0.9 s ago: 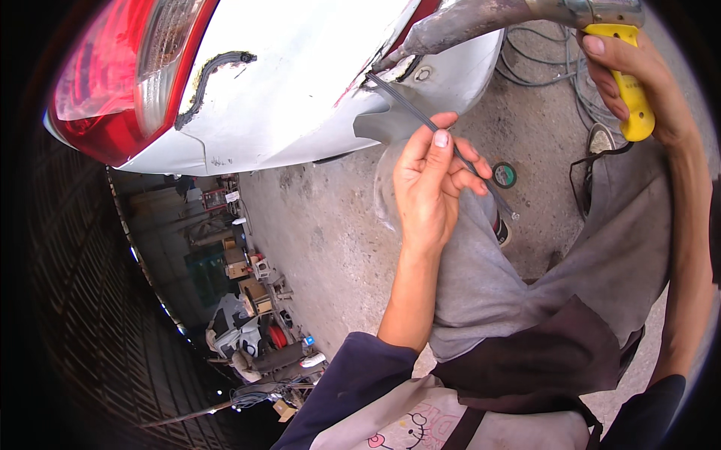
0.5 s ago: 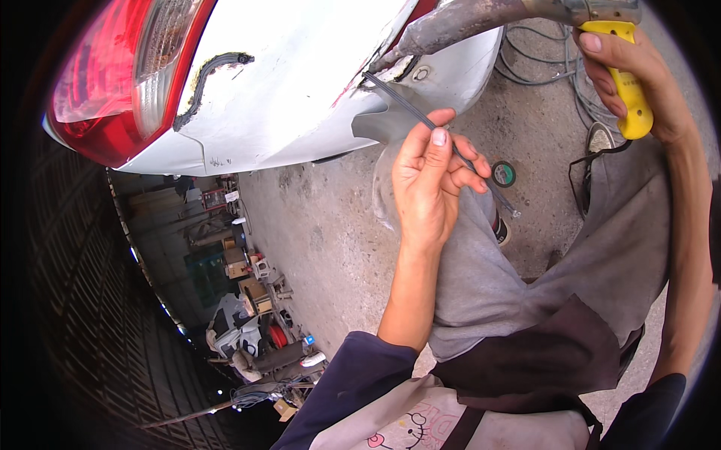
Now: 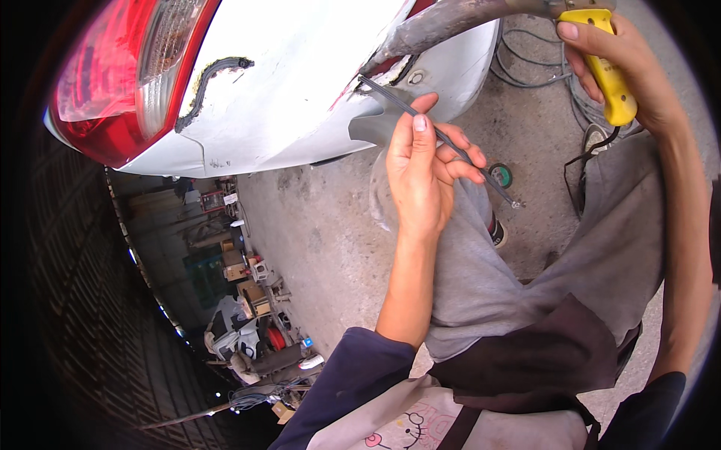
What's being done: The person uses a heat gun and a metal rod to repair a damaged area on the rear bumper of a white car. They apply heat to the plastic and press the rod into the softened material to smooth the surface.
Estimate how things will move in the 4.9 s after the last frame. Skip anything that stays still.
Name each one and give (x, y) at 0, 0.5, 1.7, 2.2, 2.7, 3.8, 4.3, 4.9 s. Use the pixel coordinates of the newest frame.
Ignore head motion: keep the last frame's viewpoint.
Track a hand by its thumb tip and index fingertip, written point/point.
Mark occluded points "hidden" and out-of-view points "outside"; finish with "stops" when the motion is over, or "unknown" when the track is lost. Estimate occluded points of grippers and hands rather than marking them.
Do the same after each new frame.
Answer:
left hand: (416, 117)/(436, 98) (414, 115)/(444, 100) (417, 115)/(448, 109) (413, 114)/(446, 105) (410, 116)/(442, 102) (411, 116)/(440, 103) stops
right hand: (566, 30)/(577, 51) (560, 19)/(576, 34) (545, 29)/(571, 54) stops

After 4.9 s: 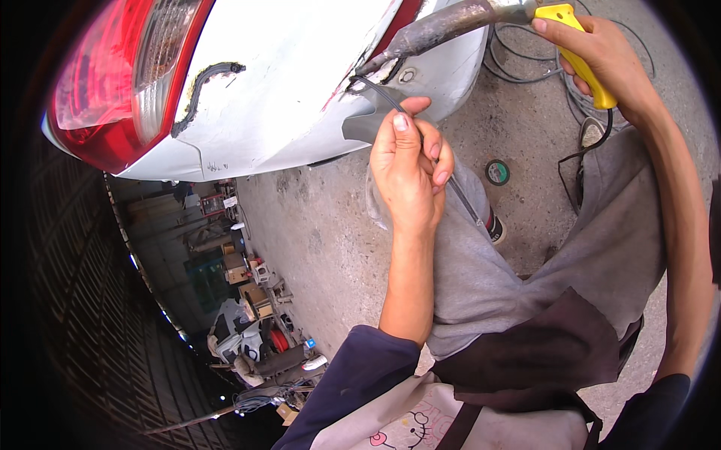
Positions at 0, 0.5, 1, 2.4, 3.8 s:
thin dark gray rod: (424, 142) (422, 144) (420, 144) (414, 155) (422, 147)

